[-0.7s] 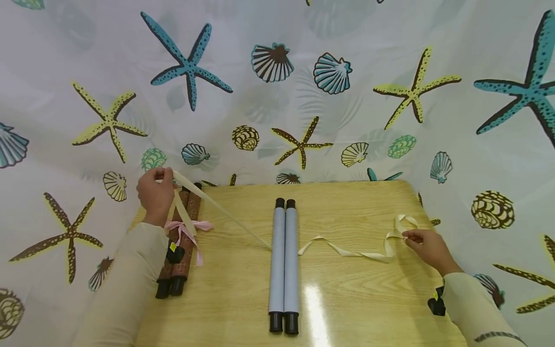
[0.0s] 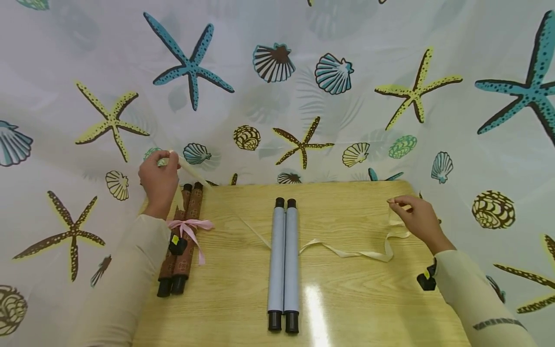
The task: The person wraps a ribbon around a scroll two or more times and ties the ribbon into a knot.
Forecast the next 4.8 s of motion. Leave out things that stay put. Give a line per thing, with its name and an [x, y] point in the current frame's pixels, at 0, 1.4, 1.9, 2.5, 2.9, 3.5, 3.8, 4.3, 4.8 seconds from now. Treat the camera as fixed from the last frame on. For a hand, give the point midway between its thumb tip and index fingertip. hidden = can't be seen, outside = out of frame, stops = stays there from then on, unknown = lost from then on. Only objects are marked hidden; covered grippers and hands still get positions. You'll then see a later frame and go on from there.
cream satin ribbon: [303, 249] [302, 253] [301, 254] [303, 253] [298, 159] [296, 167] stops
left hand: [180, 155] [246, 147] [274, 150] [291, 155] [295, 158] [287, 174] [289, 172] [293, 169] [287, 168]
right hand: [386, 202] [332, 153] [314, 160] [298, 167] [298, 164] [305, 169] [307, 179] [301, 175] [305, 172]

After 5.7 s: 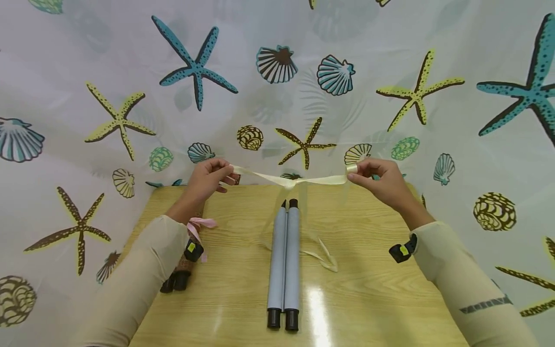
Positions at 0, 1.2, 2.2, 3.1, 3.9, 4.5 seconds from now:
cream satin ribbon: [290, 183] [292, 189] [288, 201] [278, 228] [285, 247] [285, 247]
left hand: [238, 169] [188, 166] [147, 178] [127, 200] [158, 224] [255, 234]
right hand: [349, 178] [375, 179] [380, 186] [407, 206] [398, 234] [319, 246]

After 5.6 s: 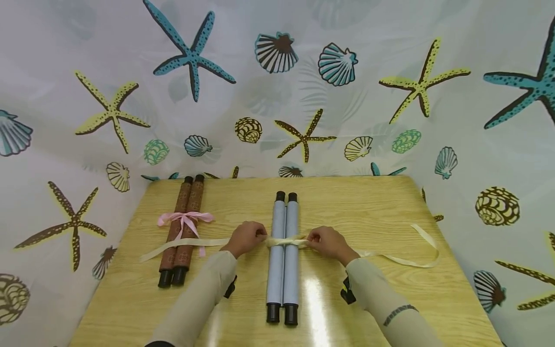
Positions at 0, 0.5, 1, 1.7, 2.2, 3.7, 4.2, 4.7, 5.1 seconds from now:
left hand: [268, 234] [258, 230] [247, 229] [235, 230] [219, 234] [232, 249] [223, 249] [230, 238] [237, 224]
right hand: [307, 241] [315, 237] [316, 238] [320, 238] [322, 240] [321, 244] stops

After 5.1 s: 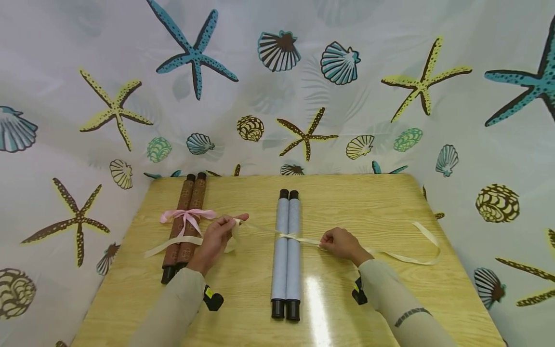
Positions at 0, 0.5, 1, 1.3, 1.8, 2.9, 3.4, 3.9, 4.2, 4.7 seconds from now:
cream satin ribbon: [287, 236] [288, 236] [287, 236] [287, 236] [286, 236] [287, 235] [288, 233] [285, 219] stops
left hand: [239, 221] [254, 212] [259, 216] [259, 216] [261, 217] [267, 212] [281, 206] [276, 208] [279, 211] [259, 202]
right hand: [321, 243] [351, 231] [428, 240] [417, 238] [351, 189] [281, 197] [288, 208] [296, 207] [300, 207] [306, 208]

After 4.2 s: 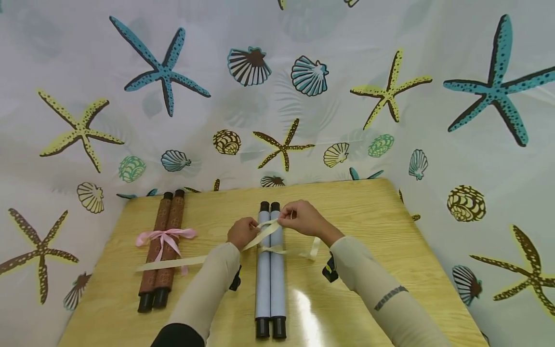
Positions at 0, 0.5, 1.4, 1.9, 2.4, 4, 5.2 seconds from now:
cream satin ribbon: [269, 232] [269, 234] [265, 242] [262, 244] [264, 244] [261, 248] [263, 252]
left hand: [262, 224] [240, 217] [199, 239] [170, 252] [156, 249] [294, 267] [269, 224]
right hand: [281, 220] [287, 220] [291, 216] [291, 217] [294, 217] [289, 212] [273, 217]

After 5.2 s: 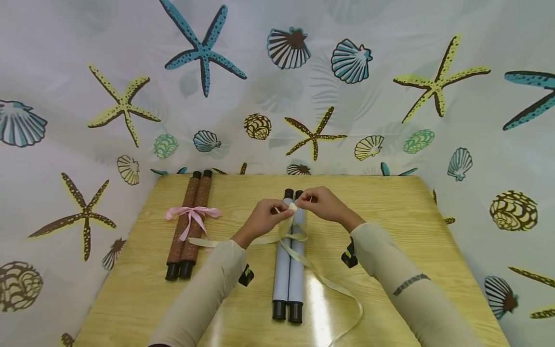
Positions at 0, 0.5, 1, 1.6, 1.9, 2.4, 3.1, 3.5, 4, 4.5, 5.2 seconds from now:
cream satin ribbon: [285, 238] [282, 239] [284, 242] [283, 241] [283, 239] [293, 234] stops
left hand: [294, 212] [289, 212] [286, 213] [285, 213] [282, 213] [268, 213] [256, 215] [253, 213] [253, 212] [251, 213] [248, 214]
right hand: [299, 205] [298, 221] [290, 236] [293, 242] [299, 237] [308, 228] [317, 226] [321, 226] [329, 226] [335, 226] [342, 228]

